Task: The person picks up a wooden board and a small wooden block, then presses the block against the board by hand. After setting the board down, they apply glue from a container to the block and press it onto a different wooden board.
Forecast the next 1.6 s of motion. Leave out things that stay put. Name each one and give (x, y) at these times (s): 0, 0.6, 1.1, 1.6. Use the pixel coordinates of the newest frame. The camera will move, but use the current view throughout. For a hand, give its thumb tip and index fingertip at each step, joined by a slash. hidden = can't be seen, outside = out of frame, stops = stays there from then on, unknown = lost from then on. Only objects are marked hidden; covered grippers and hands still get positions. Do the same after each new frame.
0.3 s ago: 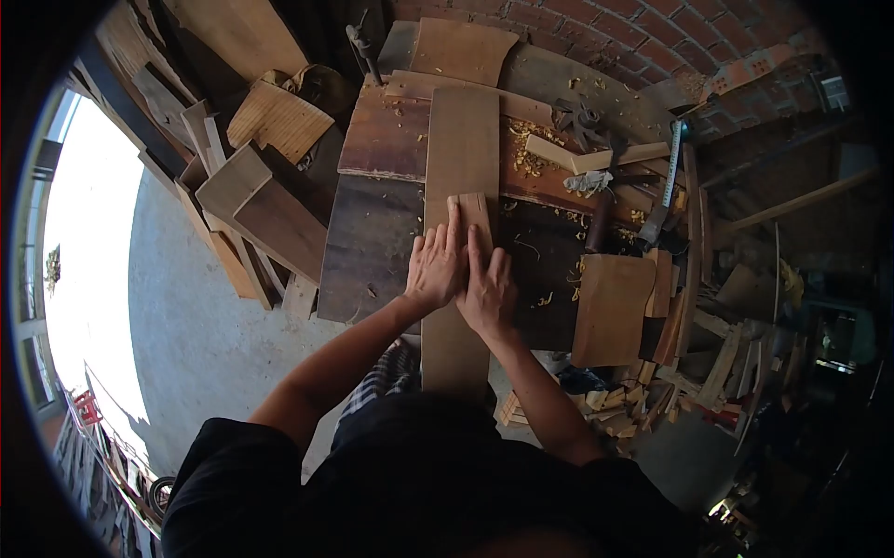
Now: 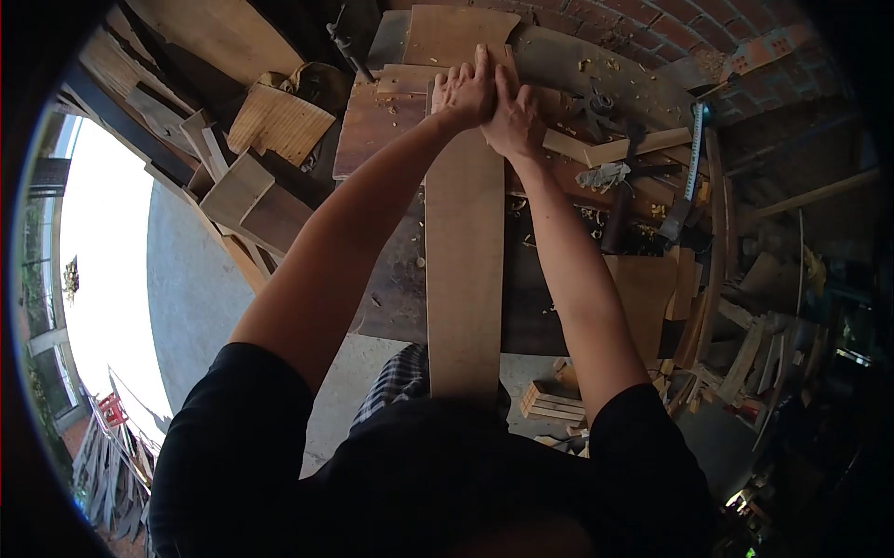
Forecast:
small wooden block: (499, 70) (471, 317) (496, 64) (441, 279)
left hand: (495, 87)/(482, 46) (465, 339)/(448, 292) (491, 91)/(476, 47) (439, 316)/(417, 268)
right hand: (482, 112)/(502, 71) (459, 355)/(472, 317) (477, 114)/(500, 72) (441, 324)/(440, 278)

